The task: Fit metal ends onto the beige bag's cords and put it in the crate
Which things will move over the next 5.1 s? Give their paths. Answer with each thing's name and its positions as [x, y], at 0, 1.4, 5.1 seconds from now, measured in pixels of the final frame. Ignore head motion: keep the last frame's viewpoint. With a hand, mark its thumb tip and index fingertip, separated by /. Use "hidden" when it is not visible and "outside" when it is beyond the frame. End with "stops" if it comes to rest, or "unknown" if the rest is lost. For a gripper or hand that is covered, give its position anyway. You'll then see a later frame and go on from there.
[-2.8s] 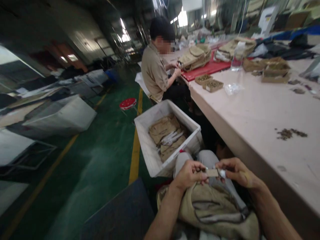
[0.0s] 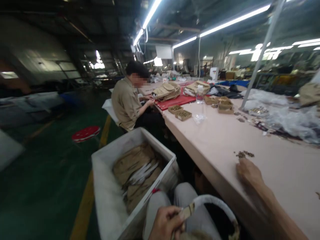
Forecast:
beige bag with white-wrapped handles: [200, 232] outside outside
left hand: [188, 213]/[189, 223] [199, 232]/[199, 223] [188, 227]/[188, 230]
right hand: [240, 162]/[240, 165] [202, 222]/[206, 226] [244, 217]/[239, 210]

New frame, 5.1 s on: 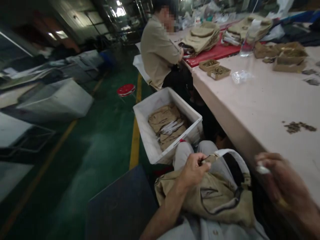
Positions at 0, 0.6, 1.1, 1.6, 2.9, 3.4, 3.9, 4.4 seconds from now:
left hand: [210, 166]/[208, 167] [217, 177]/[216, 178] [219, 176]/[217, 177] [216, 176]/[217, 173] [216, 182]/[218, 171] [215, 182]/[216, 167] [217, 178]/[213, 165] [210, 170]/[208, 160]
right hand: [272, 174]/[268, 167] [222, 171]/[219, 172] stops

